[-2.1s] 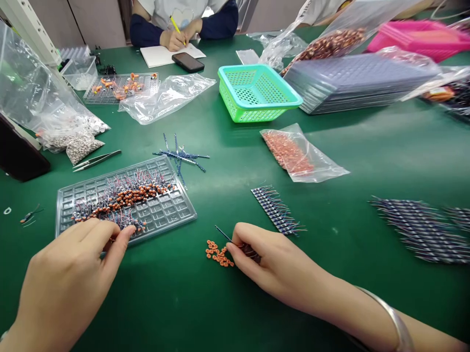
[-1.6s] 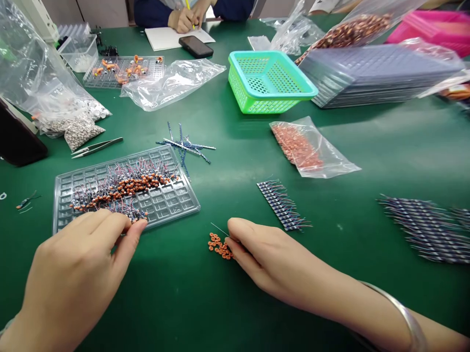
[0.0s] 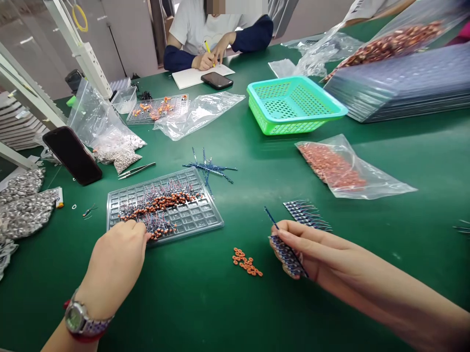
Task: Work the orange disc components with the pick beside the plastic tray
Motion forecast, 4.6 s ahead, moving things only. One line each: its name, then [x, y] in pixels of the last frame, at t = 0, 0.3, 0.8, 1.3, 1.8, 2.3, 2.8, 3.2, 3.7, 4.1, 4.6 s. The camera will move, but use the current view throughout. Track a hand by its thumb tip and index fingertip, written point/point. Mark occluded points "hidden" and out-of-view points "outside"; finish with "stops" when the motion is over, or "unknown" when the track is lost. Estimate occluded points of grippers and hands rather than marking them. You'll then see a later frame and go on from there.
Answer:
blue circuit board strip with wires and a thin pick-like edge: [287, 254] [281, 257] [280, 255] [278, 254] [279, 254] [276, 258] [272, 259] [270, 258] [259, 254] [272, 259] [258, 298]
left hand: [145, 232]/[143, 247] [148, 231]/[140, 243] [162, 232]/[151, 235] [165, 233]/[153, 234] [165, 234]/[153, 234] [166, 234]/[156, 234] [165, 233]/[155, 236] [165, 234]/[154, 237] [174, 240]/[165, 244] [219, 266]/[222, 264] [243, 298]/[245, 307]
right hand: [277, 230]/[276, 245] [262, 241]/[276, 258] [263, 249]/[276, 264] [261, 246]/[274, 262] [261, 246]/[275, 262] [259, 246]/[278, 264] [258, 247]/[280, 265] [259, 251]/[276, 266] [255, 254]/[274, 270] [253, 252]/[273, 272] [244, 287]/[242, 294]

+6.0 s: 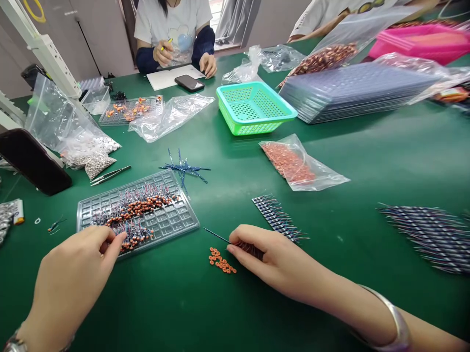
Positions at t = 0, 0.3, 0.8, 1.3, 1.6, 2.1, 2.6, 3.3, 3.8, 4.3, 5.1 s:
blue circuit board strip with wires and a thin pick-like edge: [245, 249] [240, 252] [238, 250] [237, 252] [238, 252] [237, 256] stops
left hand: [119, 237]/[105, 257] [128, 238]/[115, 253] [131, 242]/[119, 256] [131, 242]/[120, 256] [131, 241]/[120, 257] [131, 243]/[122, 255] [131, 243]/[121, 256] stops
right hand: [232, 244]/[241, 258] [228, 246]/[236, 261] [223, 244]/[231, 258] [224, 246]/[233, 260] [222, 245]/[234, 261] [223, 249]/[238, 266] [223, 248]/[238, 265] stops

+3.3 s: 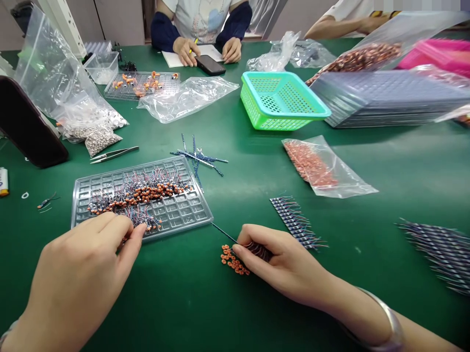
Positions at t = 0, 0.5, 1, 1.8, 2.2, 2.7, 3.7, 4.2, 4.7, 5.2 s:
blue circuit board strip with wires and a thin pick-like edge: [254, 251] [253, 253] [252, 254] [253, 255] [252, 256] [246, 257] [233, 289] [257, 241] [259, 240] [251, 248]
left hand: [136, 232]/[123, 245] [138, 232]/[124, 244] [137, 232]/[122, 248] [137, 233]/[122, 248] [138, 232]/[124, 248] [144, 235]/[128, 251] [216, 293]/[220, 288] [103, 230]/[106, 243] [113, 241]/[110, 251] [118, 233]/[106, 247]
right hand: [236, 244]/[249, 263] [236, 245]/[251, 264] [236, 246]/[251, 265] [236, 246]/[250, 265] [236, 247]/[253, 266] [234, 251]/[258, 269] [240, 302]/[236, 297] [247, 234]/[247, 241] [246, 238]/[244, 245] [238, 239]/[242, 255]

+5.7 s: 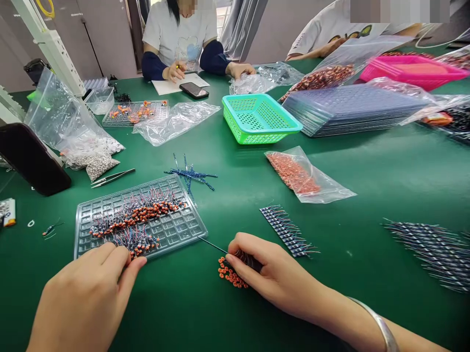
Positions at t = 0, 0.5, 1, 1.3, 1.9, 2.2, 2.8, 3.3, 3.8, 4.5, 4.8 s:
blue circuit board strip with wires and a thin pick-like edge: [244, 260] [244, 255] [243, 259] [243, 260] [242, 262] [238, 264] [237, 263] [225, 295] [246, 271] [239, 259] [244, 259]
left hand: [137, 262]/[119, 282] [139, 262]/[121, 282] [141, 262]/[124, 282] [142, 262]/[125, 282] [143, 263]/[128, 280] [145, 264]/[132, 282] [168, 270]/[161, 287] [220, 305]/[224, 313] [150, 263]/[154, 270] [139, 250]/[138, 259] [146, 247]/[139, 261]
right hand: [230, 255]/[238, 269] [229, 247]/[233, 260] [228, 250]/[238, 267] [228, 250]/[239, 267] [228, 252]/[237, 267] [227, 255]/[233, 271] [226, 256]/[240, 273] [224, 292]/[220, 291] [236, 268]/[237, 270] [231, 251]/[237, 265] [234, 251]/[238, 264]

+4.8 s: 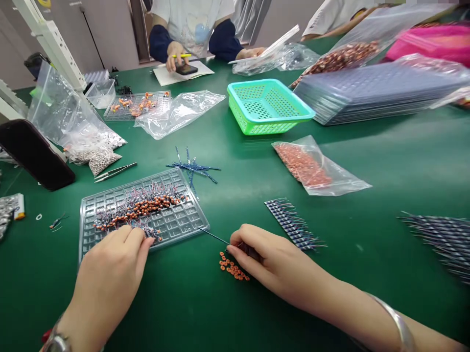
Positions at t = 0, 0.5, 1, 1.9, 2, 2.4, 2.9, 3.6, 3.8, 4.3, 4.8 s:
blue circuit board strip with wires and a thin pick-like edge: [245, 251] [240, 254] [240, 251] [238, 248] [239, 248] [238, 249] [237, 249] [224, 253] [224, 255] [225, 251] [222, 293]
left hand: [146, 240]/[141, 253] [154, 245]/[148, 254] [156, 247]/[149, 255] [156, 249]/[149, 256] [156, 250]/[150, 255] [157, 250]/[149, 256] [157, 250]/[150, 253] [159, 250]/[153, 252] [160, 251]/[153, 255] [181, 269]/[177, 275] [212, 298]/[223, 300]
right hand: [234, 243]/[238, 257] [229, 247]/[234, 262] [230, 244]/[235, 259] [229, 245]/[234, 258] [229, 246]/[235, 258] [229, 246]/[234, 258] [229, 247]/[234, 259] [232, 252]/[231, 270] [234, 253]/[229, 267] [228, 251]/[232, 269] [221, 288]/[222, 296]

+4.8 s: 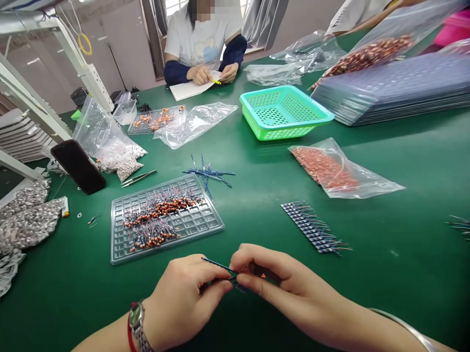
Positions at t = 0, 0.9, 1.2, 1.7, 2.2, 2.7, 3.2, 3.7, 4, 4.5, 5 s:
blue circuit board strip with wires and a thin pick-like edge: [236, 279] [264, 238] [266, 236] [268, 235] [268, 235] [263, 235] [265, 236] [269, 244] [271, 253] [285, 260] [290, 280]
left hand: [228, 284]/[238, 286] [167, 232]/[163, 239] [176, 230]/[175, 229] [177, 232]/[175, 225] [173, 229]/[171, 221] [173, 232]/[174, 233] [173, 231]/[176, 232] [177, 231]/[180, 230] [193, 246]/[198, 245] [203, 257]/[206, 262] [207, 260]/[210, 264]
right hand: [235, 273]/[236, 281] [261, 231]/[259, 236] [262, 229]/[262, 236] [264, 227]/[262, 232] [263, 227]/[260, 231] [257, 228]/[261, 237] [257, 237]/[261, 243] [253, 242]/[263, 254] [254, 249]/[264, 261] [270, 259]/[289, 272] [276, 270]/[295, 290]

